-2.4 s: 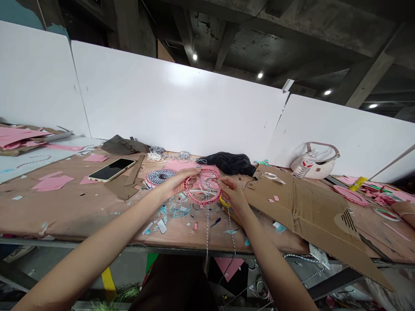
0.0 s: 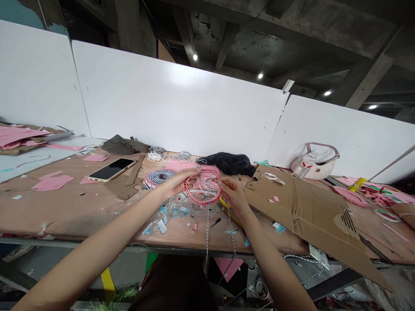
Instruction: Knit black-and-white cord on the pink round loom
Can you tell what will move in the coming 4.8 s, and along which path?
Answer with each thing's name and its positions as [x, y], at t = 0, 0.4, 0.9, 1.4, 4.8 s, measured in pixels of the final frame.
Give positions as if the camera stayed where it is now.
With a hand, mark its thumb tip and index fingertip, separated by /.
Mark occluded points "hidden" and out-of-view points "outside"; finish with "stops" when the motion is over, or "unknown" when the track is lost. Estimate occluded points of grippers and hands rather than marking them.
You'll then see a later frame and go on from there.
black-and-white woven disc with pink rim: [160, 178] [160, 178] [162, 179] [163, 170] [170, 179]
left hand: [202, 172]/[196, 177] [194, 160]/[199, 168] [162, 179]/[154, 174] [165, 168]/[160, 164] unknown

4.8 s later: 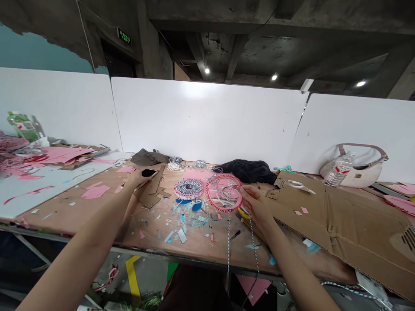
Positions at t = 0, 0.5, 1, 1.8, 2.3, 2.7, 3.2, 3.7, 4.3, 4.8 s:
smartphone in cream case: hidden hidden [143, 172] [152, 178] stops

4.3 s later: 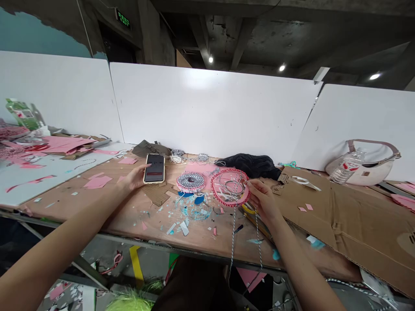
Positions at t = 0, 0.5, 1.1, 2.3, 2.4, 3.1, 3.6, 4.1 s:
left hand: [154, 165]/[159, 167] [155, 169]/[158, 167] [158, 173]/[157, 169] unknown

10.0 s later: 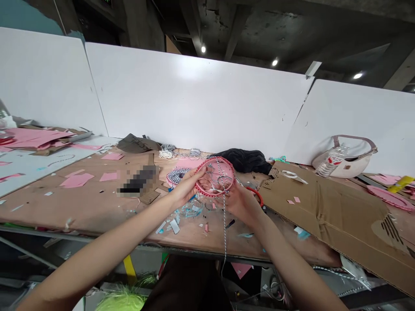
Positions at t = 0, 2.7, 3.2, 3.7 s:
pink round loom with black-and-white cord: [215, 177] [221, 172] stops
left hand: [209, 169]/[210, 173] [147, 171]/[140, 169] [152, 175]/[142, 169] [151, 174]/[142, 169]
right hand: [232, 180]/[224, 184] [235, 179]/[232, 181] stops

